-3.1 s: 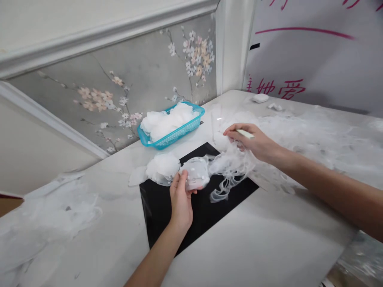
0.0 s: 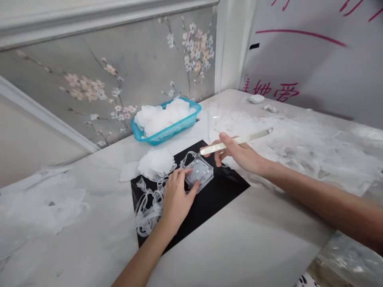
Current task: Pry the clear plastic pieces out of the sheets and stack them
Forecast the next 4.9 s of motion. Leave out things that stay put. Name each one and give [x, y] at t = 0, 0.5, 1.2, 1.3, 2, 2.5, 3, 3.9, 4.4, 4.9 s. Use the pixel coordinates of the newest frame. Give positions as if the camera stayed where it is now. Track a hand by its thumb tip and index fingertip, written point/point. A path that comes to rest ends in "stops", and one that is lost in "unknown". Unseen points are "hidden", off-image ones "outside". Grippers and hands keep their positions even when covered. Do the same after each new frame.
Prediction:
pale green craft knife: [236, 141] [230, 157] [232, 162] [239, 150] [220, 180] [214, 184] [229, 156] [226, 162] [234, 160] [238, 149]
left hand: [195, 181]/[192, 172] [201, 187]/[192, 171] [201, 187]/[192, 170] [201, 187]/[191, 171] [201, 186]/[190, 170] [200, 186]/[190, 169] [198, 183]/[195, 173] [196, 186]/[194, 174] stops
right hand: [216, 135]/[203, 153] [212, 179]/[209, 178] [215, 176]/[214, 179] [220, 168]/[220, 171] [205, 181]/[203, 182] [204, 177]/[205, 180] [208, 168]/[202, 165] [211, 181]/[206, 181] [219, 175]/[215, 178] [213, 165]/[203, 165]

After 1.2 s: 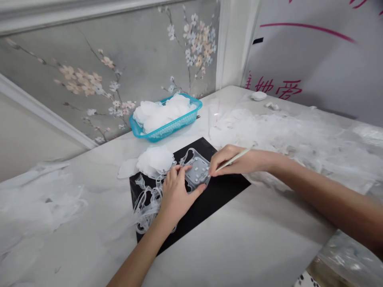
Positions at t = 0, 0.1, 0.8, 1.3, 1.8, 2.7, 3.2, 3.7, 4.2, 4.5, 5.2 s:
pale green craft knife: [233, 159] [240, 148] [220, 178] [214, 182] [230, 154] [227, 160] [235, 157] [240, 147] [222, 182] [221, 186] [220, 175]
right hand: [216, 174]/[214, 177] [221, 165]/[220, 168] [205, 179]/[203, 180] [204, 175]/[205, 178] [209, 166]/[202, 162] [212, 179]/[207, 179] [219, 173]/[215, 176] [214, 162]/[204, 162] [203, 180]/[204, 179] [204, 176]/[204, 178] [200, 168]/[203, 167]

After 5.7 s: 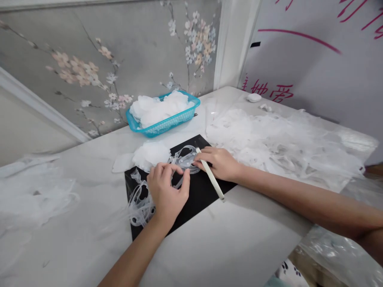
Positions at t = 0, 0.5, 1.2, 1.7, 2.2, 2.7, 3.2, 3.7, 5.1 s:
pale green craft knife: [210, 173] [212, 169] [278, 111] [212, 195] [264, 125] [213, 173] [220, 189] [221, 186] [211, 140]
clear plastic sheet with cutouts: [150, 193] [153, 188] [169, 192] [168, 204] [220, 154] hidden hidden hidden hidden
square clear plastic piece: [189, 163] [189, 162] [256, 98] [174, 154] [174, 154] [174, 154] [174, 154] [177, 153] hidden
loose pile of translucent plastic pieces: [152, 155] [152, 155] [152, 155] [152, 155] [152, 155] [152, 155] [157, 151] [161, 152] [212, 186]
left hand: [187, 171]/[183, 174] [193, 175]/[184, 187] [205, 209]/[195, 209] [229, 228]/[225, 229] [260, 275]/[253, 266] [226, 213]/[225, 208] [159, 157]/[141, 146] [158, 143]/[147, 143] [178, 169]/[184, 173]
right hand: [195, 164]/[195, 164] [201, 154]/[200, 156] [267, 92]/[266, 99] [194, 204]/[191, 179] [249, 108]/[254, 109] [207, 163]/[203, 166] [203, 180]/[203, 184] [202, 179]/[193, 180] [204, 162]/[202, 154]

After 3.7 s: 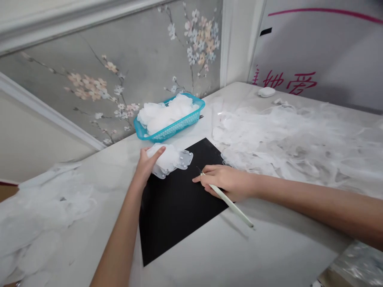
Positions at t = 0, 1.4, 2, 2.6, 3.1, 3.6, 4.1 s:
pale green craft knife: [226, 199] [215, 148] stops
loose pile of translucent plastic pieces: [166, 159] [216, 199] [220, 206] stops
stack of translucent plastic pieces: hidden [192, 187] [194, 179] [184, 176] [188, 178] [194, 177] [196, 181]
left hand: [164, 150]/[153, 149] [182, 178]/[190, 181] [181, 177]/[188, 176] [185, 182]/[183, 174] [187, 184]/[186, 172] [190, 185]/[193, 173] [199, 186]/[196, 175]
right hand: [208, 188]/[199, 189] [209, 171]/[206, 162] [207, 168]/[211, 162] [216, 178]/[213, 179] [216, 161]/[222, 158] [209, 181]/[216, 177] [214, 200]/[214, 190]

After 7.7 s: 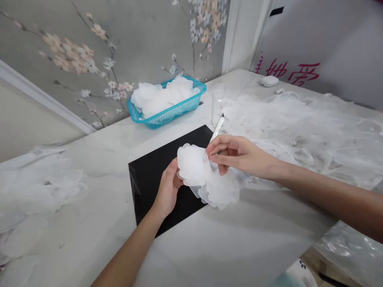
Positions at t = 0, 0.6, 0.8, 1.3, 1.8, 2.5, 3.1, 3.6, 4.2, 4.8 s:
left hand: [172, 159]/[188, 157] [193, 168]/[191, 158] [190, 166]/[189, 158] [188, 166]/[189, 159] [196, 170]/[192, 157] [193, 168]/[191, 156] [188, 164]/[192, 156] [191, 165]/[188, 155] [191, 164]/[187, 155] [195, 167]/[190, 155]
right hand: [209, 161]/[209, 156] [226, 190]/[217, 171] [224, 180]/[221, 172] [222, 135]/[228, 138] [214, 159]/[209, 156] [229, 183]/[236, 168] [209, 166]/[216, 167] [227, 178]/[224, 170] [225, 166]/[227, 173] [209, 157]/[226, 157]

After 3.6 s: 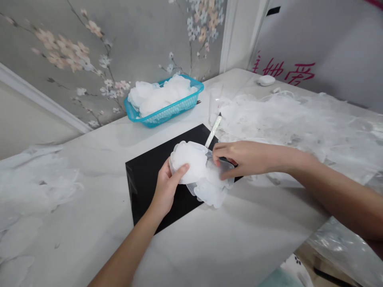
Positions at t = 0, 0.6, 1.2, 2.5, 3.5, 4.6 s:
stack of translucent plastic pieces: [189, 162] [187, 161] [192, 164] [195, 164] [175, 155] [175, 155]
left hand: [188, 164]/[185, 154] [187, 163]/[184, 154] [192, 166]/[187, 154] [186, 164]/[190, 155] [174, 157]/[171, 148] [177, 156]/[174, 147]
right hand: [223, 177]/[220, 169] [220, 165]/[223, 172] [206, 156]/[222, 156] [202, 164]/[211, 161] [213, 188]/[214, 183] [210, 176]/[208, 161]

